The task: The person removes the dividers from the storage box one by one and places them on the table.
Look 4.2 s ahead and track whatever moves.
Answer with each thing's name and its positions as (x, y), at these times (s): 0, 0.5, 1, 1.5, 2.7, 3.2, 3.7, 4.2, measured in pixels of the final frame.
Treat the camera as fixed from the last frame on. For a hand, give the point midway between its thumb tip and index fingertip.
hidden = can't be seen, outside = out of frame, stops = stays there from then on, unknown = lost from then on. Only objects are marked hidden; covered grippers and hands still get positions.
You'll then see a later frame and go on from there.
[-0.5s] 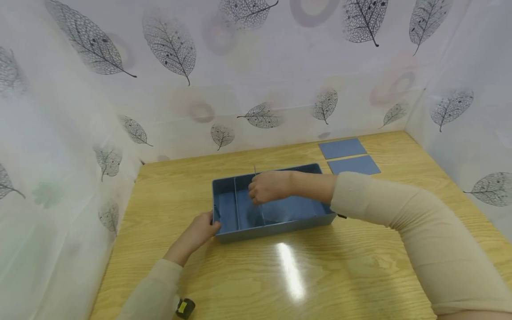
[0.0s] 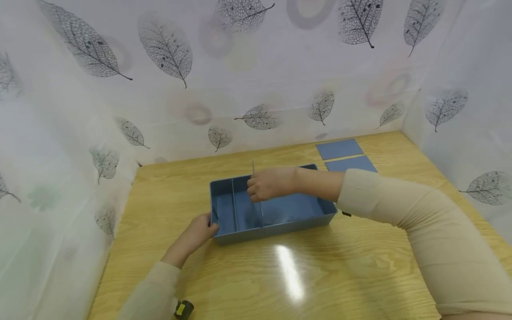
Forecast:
blue plastic divider: (258, 191) (266, 188) (280, 187) (295, 182) (337, 172) (356, 170) (370, 171) (372, 173)
right hand: (258, 197) (264, 188) (278, 185) (291, 183) (336, 174) (353, 170) (369, 169) (372, 173)

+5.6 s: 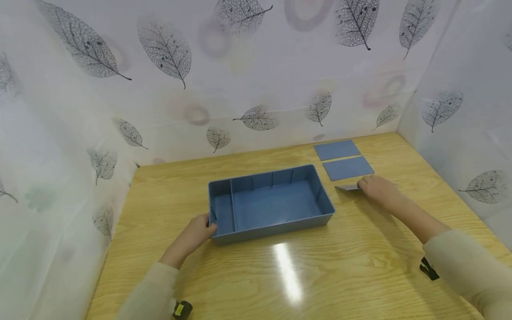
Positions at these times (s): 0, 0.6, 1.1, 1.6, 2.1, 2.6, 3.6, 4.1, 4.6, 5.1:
right hand: (364, 188) (364, 195) (363, 196) (365, 193) (360, 188) (351, 181) (315, 173) (286, 173) (259, 176) (241, 185)

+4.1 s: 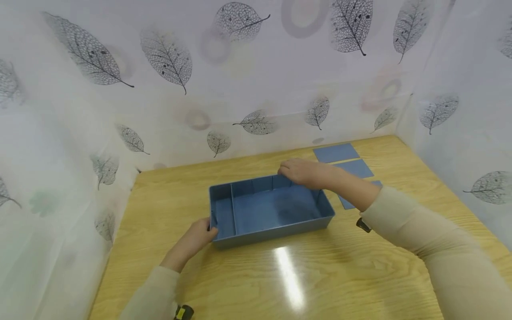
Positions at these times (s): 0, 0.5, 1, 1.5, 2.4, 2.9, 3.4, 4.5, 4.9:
blue plastic divider: (234, 210) (234, 210) (234, 210) (234, 210) (234, 209) (234, 210) (234, 209) (233, 205) (233, 200)
right hand: (286, 176) (259, 179) (241, 188) (228, 201) (232, 215) (233, 218) (232, 219) (232, 211) (231, 207)

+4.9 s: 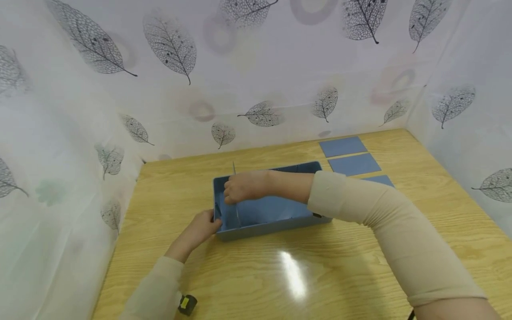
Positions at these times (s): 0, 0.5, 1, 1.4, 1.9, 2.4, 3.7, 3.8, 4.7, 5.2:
blue plastic divider: (237, 192) (241, 187) (256, 185) (276, 180) (297, 175) (329, 169) (390, 180) (391, 183) (391, 202) (390, 210)
right hand: (235, 200) (237, 193) (249, 184) (258, 178) (288, 174) (322, 170) (388, 181) (390, 184) (389, 206) (386, 214)

